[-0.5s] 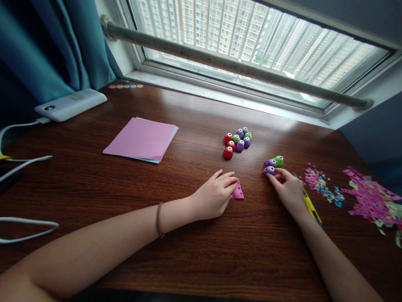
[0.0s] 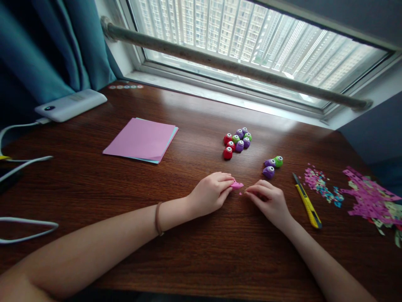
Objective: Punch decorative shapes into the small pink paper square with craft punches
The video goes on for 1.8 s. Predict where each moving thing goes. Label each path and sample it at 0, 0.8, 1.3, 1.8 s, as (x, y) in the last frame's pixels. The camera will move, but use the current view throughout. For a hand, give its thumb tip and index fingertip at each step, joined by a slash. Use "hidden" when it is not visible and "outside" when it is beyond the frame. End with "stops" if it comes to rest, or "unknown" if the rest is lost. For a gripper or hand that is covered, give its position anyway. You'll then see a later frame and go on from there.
tiny pink paper cutout: (241, 194) (272, 176) (332, 170) hidden
left hand: (233, 188)/(240, 185) (231, 191)/(228, 182) (233, 193)/(228, 190) (233, 193)/(233, 190)
right hand: (249, 192)/(248, 193) (275, 177)/(275, 177) (333, 171)/(337, 170) (310, 167)/(311, 165)

